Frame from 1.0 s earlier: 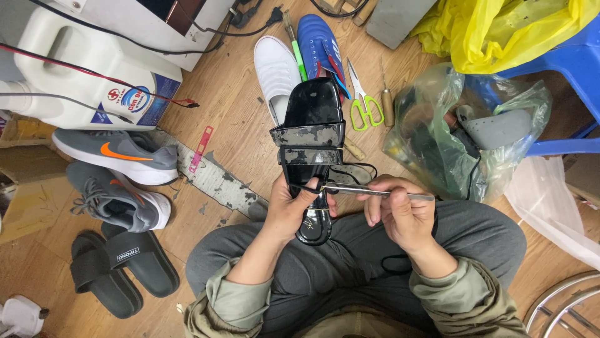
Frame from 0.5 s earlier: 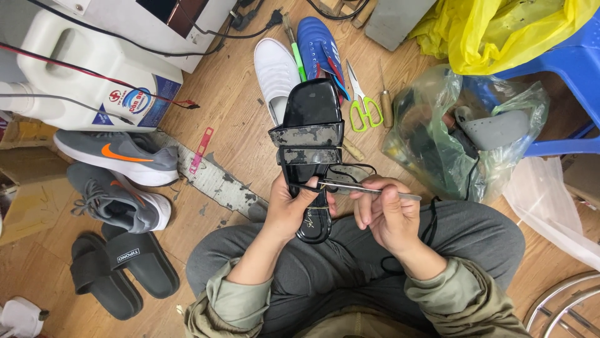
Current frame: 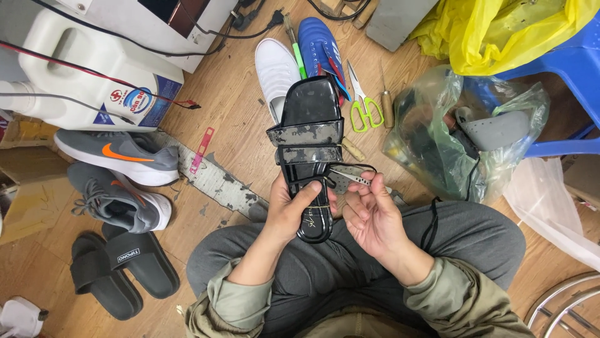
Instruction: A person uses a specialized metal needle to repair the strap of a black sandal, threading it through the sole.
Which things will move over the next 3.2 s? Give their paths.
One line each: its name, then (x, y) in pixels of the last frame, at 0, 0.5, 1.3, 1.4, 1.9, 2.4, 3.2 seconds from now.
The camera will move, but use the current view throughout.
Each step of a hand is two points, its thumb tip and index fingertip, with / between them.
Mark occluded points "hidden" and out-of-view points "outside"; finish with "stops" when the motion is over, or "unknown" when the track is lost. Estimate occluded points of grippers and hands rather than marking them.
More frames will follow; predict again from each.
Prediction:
metal tweezer-like needle tool: (354, 177) (377, 194) (370, 198) (370, 203) (363, 212) (381, 203) (373, 203)
left hand: (320, 183)/(318, 175) (307, 176)/(313, 176) (308, 179)/(313, 180) (311, 180)/(314, 181) (317, 179)/(320, 178) (312, 179)/(316, 180) (311, 177)/(315, 179)
right hand: (381, 180)/(365, 177) (400, 195)/(374, 189) (387, 206)/(363, 196) (377, 211)/(358, 202) (356, 224)/(354, 215) (396, 211)/(371, 202) (387, 209)/(364, 199)

